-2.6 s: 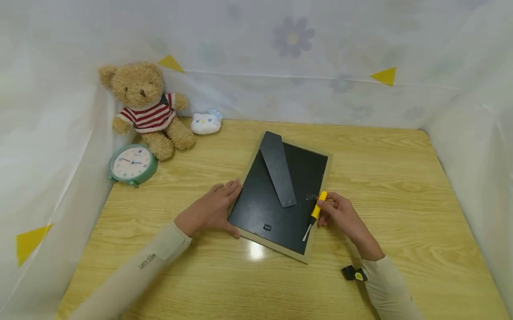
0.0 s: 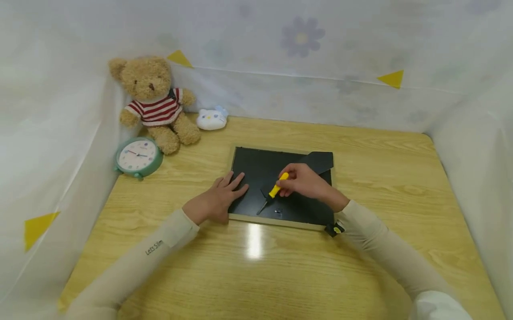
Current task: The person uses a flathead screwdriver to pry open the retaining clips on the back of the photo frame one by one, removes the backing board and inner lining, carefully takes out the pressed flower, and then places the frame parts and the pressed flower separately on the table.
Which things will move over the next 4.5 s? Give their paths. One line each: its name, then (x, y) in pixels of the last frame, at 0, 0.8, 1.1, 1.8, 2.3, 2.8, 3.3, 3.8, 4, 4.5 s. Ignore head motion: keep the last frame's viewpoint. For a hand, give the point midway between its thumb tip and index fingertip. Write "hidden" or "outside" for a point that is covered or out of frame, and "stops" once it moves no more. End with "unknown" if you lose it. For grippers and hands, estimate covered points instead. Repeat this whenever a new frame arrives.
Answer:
wooden photo frame with black backing: (282, 188) (286, 198) (289, 200) (290, 196) stops
yellow-handled flathead screwdriver: (274, 191) (276, 203) (276, 206) (267, 186) (266, 187) (265, 187) (263, 187) (264, 189) stops
left hand: (242, 204) (243, 205) (244, 203) (240, 193) (244, 192) stops
right hand: (280, 182) (282, 198) (280, 206) (269, 185) (269, 185) (267, 185) (264, 188) (265, 190) (264, 189) (266, 194)

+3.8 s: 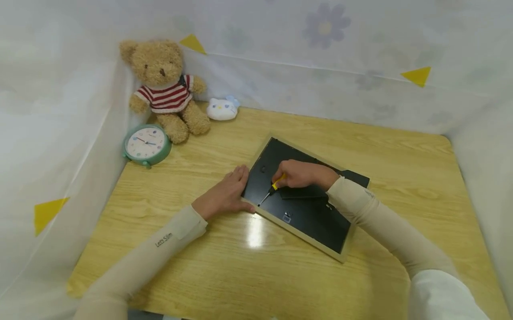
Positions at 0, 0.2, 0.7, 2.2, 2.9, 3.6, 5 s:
yellow-handled flathead screwdriver: (275, 186) (275, 186) (274, 190) (266, 193) (269, 189) (262, 192) (265, 196)
right hand: (275, 186) (274, 185) (277, 191) (268, 199) (268, 192) (259, 199) (263, 204)

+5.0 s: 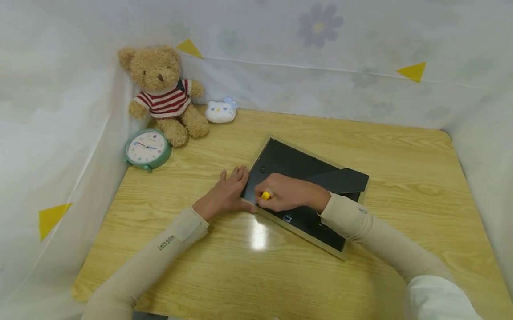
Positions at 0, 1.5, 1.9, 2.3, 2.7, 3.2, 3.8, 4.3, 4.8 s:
wooden photo frame with black backing: (304, 195) (294, 185) (294, 184) (294, 186) (294, 186) (294, 186) (292, 186) (286, 187) (286, 187)
yellow-handled flathead screwdriver: (264, 196) (292, 199) (301, 201) (324, 194) (332, 199) (335, 200) (336, 199) (331, 199) (327, 200)
left hand: (254, 189) (247, 171) (245, 171) (255, 194) (278, 221) (311, 247) (317, 249) (298, 247) (284, 248)
right hand: (262, 204) (299, 203) (309, 206) (331, 200) (341, 204) (344, 205) (344, 205) (339, 204) (336, 205)

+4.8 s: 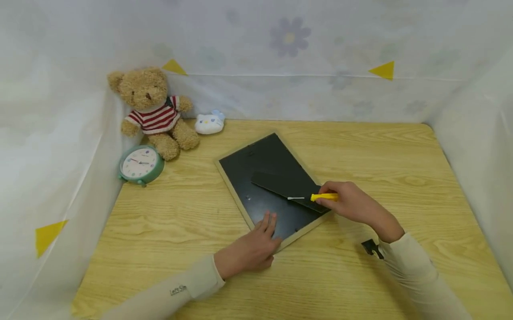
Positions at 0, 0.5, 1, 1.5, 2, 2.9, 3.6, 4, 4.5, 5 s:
wooden photo frame with black backing: (274, 188) (282, 185) (277, 178) (276, 180) (274, 179) hidden (274, 179) stops
yellow-handled flathead screwdriver: (313, 197) (313, 194) (310, 192) (286, 194) (269, 193) (264, 191) (260, 193) (261, 199) (258, 204) (250, 212)
left hand: (276, 248) (256, 241) (243, 226) (241, 217) (241, 205) unknown
right hand: (321, 202) (321, 198) (318, 196) (291, 195) (272, 192) (265, 191) (262, 196) (262, 202) (259, 213) (257, 218)

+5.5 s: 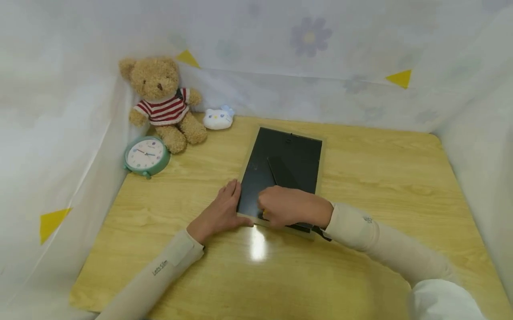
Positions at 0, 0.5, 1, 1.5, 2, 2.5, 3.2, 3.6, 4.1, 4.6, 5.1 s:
wooden photo frame with black backing: (283, 180) (282, 179) (282, 179) (292, 193) (300, 187) stops
yellow-handled flathead screwdriver: (265, 211) (275, 201) (276, 198) (269, 202) (274, 189) (268, 185) (258, 187) (252, 189) (257, 186) (311, 156) (368, 139)
left hand: (248, 202) (248, 202) (246, 199) (247, 193) (248, 189) (252, 194) (252, 193) (252, 193) (252, 193) (250, 175) (249, 172)
right hand: (269, 219) (275, 203) (277, 200) (271, 204) (276, 191) (269, 188) (255, 191) (254, 195) (256, 192) (314, 160) (371, 142)

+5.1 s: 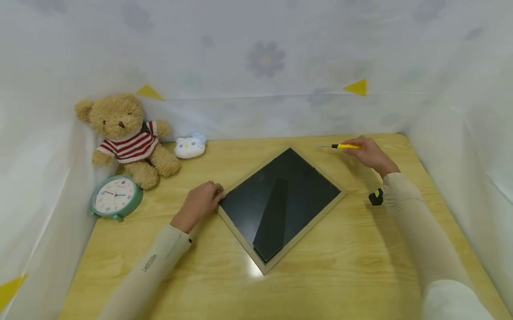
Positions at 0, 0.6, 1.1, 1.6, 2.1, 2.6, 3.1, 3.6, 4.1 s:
wooden photo frame with black backing: (281, 205) (281, 205) (281, 205) (277, 210) (271, 220) (276, 227) stops
yellow-handled flathead screwdriver: (339, 147) (324, 141) stops
left hand: (227, 195) (226, 195) (227, 195) (222, 206) (222, 226) (235, 251) (235, 237) (237, 212) (238, 211)
right hand: (344, 148) (329, 142) (328, 144) unknown

